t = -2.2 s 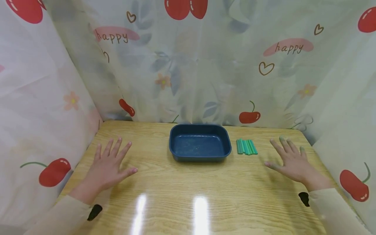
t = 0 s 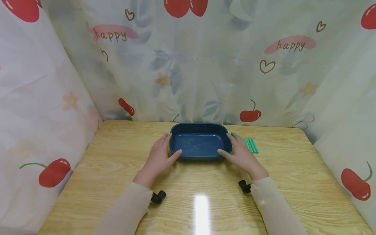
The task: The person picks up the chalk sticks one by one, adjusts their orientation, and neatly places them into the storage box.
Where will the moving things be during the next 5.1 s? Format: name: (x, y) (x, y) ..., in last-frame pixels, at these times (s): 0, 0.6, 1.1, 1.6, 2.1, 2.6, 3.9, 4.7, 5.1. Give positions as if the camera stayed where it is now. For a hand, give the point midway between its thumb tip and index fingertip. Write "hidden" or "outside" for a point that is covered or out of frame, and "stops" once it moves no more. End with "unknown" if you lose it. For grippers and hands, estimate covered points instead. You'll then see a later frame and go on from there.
green chalk stick: (255, 146) (255, 146) (255, 146) (255, 146) (255, 146) (255, 146) (256, 146) (258, 146) (251, 138)
right hand: (222, 141) (221, 143) (221, 144) (223, 143) (234, 140) (248, 130) (251, 143) (252, 140) (246, 133)

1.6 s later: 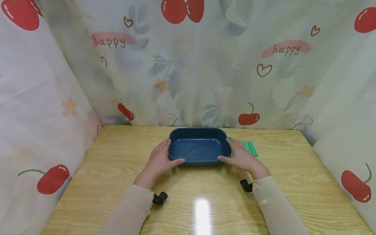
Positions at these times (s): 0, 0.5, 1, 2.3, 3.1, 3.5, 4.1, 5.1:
green chalk stick: (254, 149) (254, 149) (254, 149) (255, 149) (257, 149) (250, 141) (236, 133) (203, 131)
right hand: (222, 146) (233, 143) (247, 132) (250, 146) (251, 142) (245, 136) (233, 126) (202, 125)

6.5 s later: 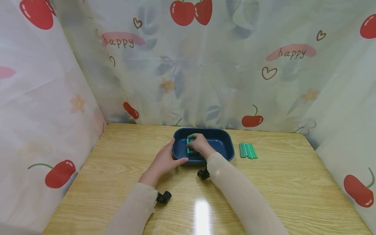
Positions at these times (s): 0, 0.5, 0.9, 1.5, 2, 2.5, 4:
green chalk stick: (188, 146) (184, 148) (181, 149) stops
right hand: (187, 141) (186, 142) (188, 140) (202, 139) (219, 136) (236, 135) (254, 143)

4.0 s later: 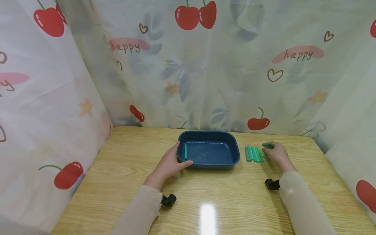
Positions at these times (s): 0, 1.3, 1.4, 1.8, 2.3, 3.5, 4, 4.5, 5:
green chalk stick: (261, 154) (261, 155) (262, 154) (264, 156) (265, 158) (253, 144) (241, 138) (227, 132) (213, 131)
right hand: (260, 146) (258, 149) (258, 149) (258, 151) (260, 152) (248, 137) (238, 131) (225, 127) (211, 125)

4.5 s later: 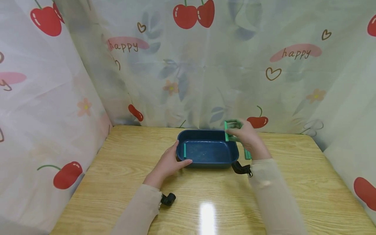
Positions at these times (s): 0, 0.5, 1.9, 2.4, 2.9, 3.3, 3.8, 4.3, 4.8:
green chalk stick: (226, 131) (212, 130) (192, 147) (191, 149) (187, 150) stops
right hand: (224, 125) (210, 124) (191, 142) (190, 144) (192, 142) (194, 140) (198, 138) (205, 138) (217, 136)

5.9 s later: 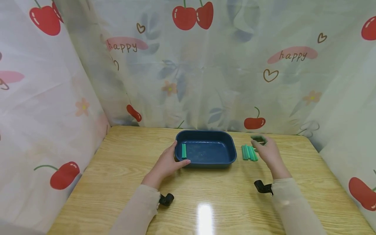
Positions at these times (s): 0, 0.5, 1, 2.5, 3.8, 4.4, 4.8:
green chalk stick: (254, 153) (254, 153) (254, 153) (258, 156) (252, 147) (240, 143) (229, 140)
right hand: (249, 137) (253, 141) (252, 144) (253, 149) (247, 140) (238, 136) (228, 133)

